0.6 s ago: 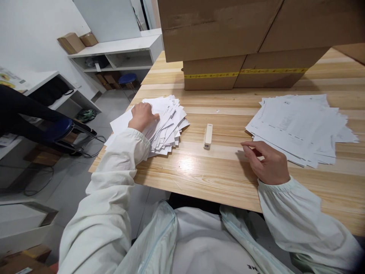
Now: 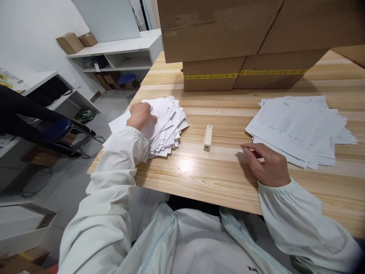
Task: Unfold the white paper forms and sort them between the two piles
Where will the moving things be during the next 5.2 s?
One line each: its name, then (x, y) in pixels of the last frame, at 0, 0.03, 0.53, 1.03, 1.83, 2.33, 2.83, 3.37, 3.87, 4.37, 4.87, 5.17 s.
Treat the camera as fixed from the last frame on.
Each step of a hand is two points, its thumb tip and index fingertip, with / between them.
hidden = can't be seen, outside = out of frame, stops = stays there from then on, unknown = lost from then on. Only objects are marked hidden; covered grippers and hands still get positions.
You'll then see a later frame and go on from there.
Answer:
white paper form with oval stamp: (121, 123) (122, 123) (123, 123) (215, 150) (352, 159) (235, 188) (228, 181) (222, 182) (217, 188) (237, 168) (233, 194) (244, 162)
white paper form with printed table: hidden hidden hidden (207, 90) (205, 163) (204, 190) hidden hidden hidden hidden hidden hidden
left hand: (155, 119)/(149, 115) (155, 119)/(150, 115) (149, 118)/(149, 113) (143, 118)/(147, 120) unknown
right hand: (246, 150)/(240, 147) (246, 150)/(240, 147) (246, 150)/(240, 148) (258, 144)/(251, 142) (302, 141)/(289, 142) (250, 146)/(253, 155) (246, 147)/(245, 153) (239, 151)/(239, 156) (236, 152)/(240, 140) unknown

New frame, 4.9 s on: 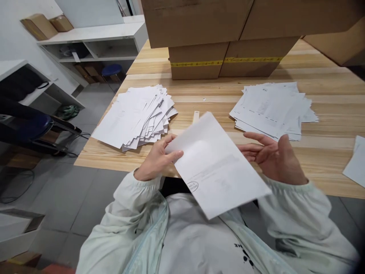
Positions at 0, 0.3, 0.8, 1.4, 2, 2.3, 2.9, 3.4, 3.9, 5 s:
white paper form with oval stamp: (216, 166) (222, 135) (221, 131) (214, 149) (212, 160) (211, 165) (209, 171) (209, 171) (209, 172) (226, 172)
left hand: (188, 152)/(184, 145) (200, 129)/(192, 120) (193, 129)/(191, 125) (193, 138)/(182, 114) (194, 145)/(185, 124) (186, 132)/(184, 123) (181, 133)/(180, 134) (179, 134)/(180, 135) (183, 136)/(187, 132) (197, 173)/(206, 174)
right hand: (265, 138)/(239, 139) (240, 133)/(239, 134) (231, 136)/(230, 138) (227, 144)/(224, 145) (225, 156)/(224, 152) (225, 155)/(223, 153) (218, 155)/(215, 158) stops

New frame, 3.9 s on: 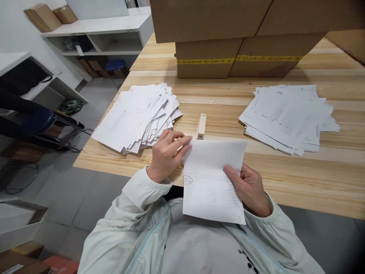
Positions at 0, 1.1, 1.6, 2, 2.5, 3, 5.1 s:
white paper form with oval stamp: (214, 180) (233, 184) (215, 180) (213, 182) (218, 173) (217, 172) (278, 115)
white paper form with barcode: hidden hidden hidden hidden hidden (121, 121) (111, 115)
left hand: (188, 143)/(193, 139) (203, 187)/(214, 190) (195, 160)/(185, 145) (197, 167)/(190, 159) (195, 158)/(199, 155) (195, 156)/(200, 153) (138, 122)/(129, 109)

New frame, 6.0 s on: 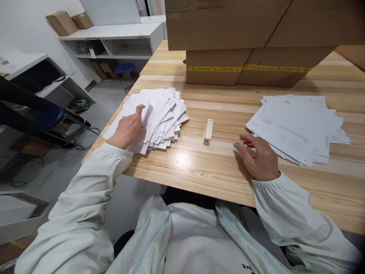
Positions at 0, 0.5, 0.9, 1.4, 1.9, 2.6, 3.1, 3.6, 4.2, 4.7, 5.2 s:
white paper form with barcode: (127, 113) (126, 113) (128, 110) (131, 108) (130, 106) (123, 114) (131, 129) (199, 148) (223, 154) stops
creased white paper form: hidden hidden hidden hidden hidden hidden hidden (171, 162) (185, 163) stops
left hand: (141, 125)/(142, 107) (133, 122)/(144, 107) (146, 122)/(140, 123) (144, 124)/(141, 119) (143, 125)/(143, 116) (157, 117)/(149, 112) (144, 108)/(142, 109) (201, 163)/(197, 172) (222, 181)/(221, 159) (216, 181)/(202, 153) (219, 184)/(204, 156)
right hand: (238, 145)/(239, 137) (239, 144)/(239, 136) (238, 145)/(238, 139) (239, 145)/(237, 140) (240, 145)/(237, 140) (240, 146)/(237, 141) (244, 145)/(241, 140) (207, 186)/(195, 152) (225, 168)/(224, 153) (226, 169)/(241, 152) (207, 186)/(209, 161)

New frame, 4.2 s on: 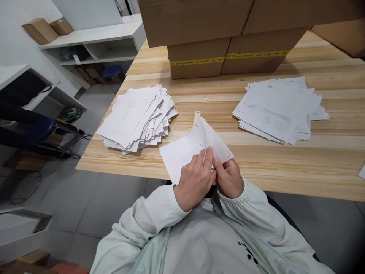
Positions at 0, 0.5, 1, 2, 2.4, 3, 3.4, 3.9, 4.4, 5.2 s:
white paper form with barcode: (210, 142) (212, 141) (211, 142) (321, 163) (235, 161) (244, 140) (226, 142) (230, 133) (216, 169) (211, 162)
creased white paper form: (177, 156) (177, 155) (178, 155) (201, 159) (193, 159) hidden hidden hidden hidden hidden
left hand: (213, 168)/(210, 148) (207, 169)/(191, 144) (209, 170)/(194, 147) (186, 146)/(187, 145) (187, 145)/(190, 146) (192, 146)/(204, 143) (196, 143)/(199, 142) (196, 138)/(188, 125) (192, 153)/(187, 142) (194, 141)/(190, 133)
right hand: (214, 155)/(213, 142) (215, 156)/(226, 138) (200, 174)/(199, 151) (260, 147)/(258, 162) (241, 149)/(236, 157) (238, 151)/(245, 142) (227, 147)/(231, 141) (250, 142)/(242, 148) (227, 153)/(239, 170) (206, 101)/(206, 108)

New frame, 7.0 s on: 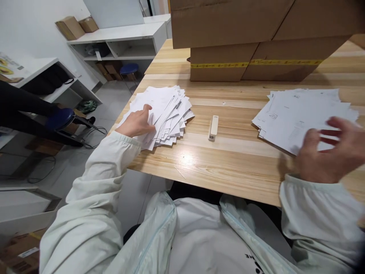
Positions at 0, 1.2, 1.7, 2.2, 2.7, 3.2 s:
white paper form: (147, 104) (146, 100) (146, 104) (144, 105) (144, 105) (143, 96)
left hand: (153, 127)/(151, 111) (134, 117)/(143, 105) (151, 125)/(148, 119) (148, 131)/(148, 124) (145, 132)/(150, 123) (143, 122)/(141, 127)
right hand: (298, 136)/(314, 117) (234, 151)/(230, 147) stops

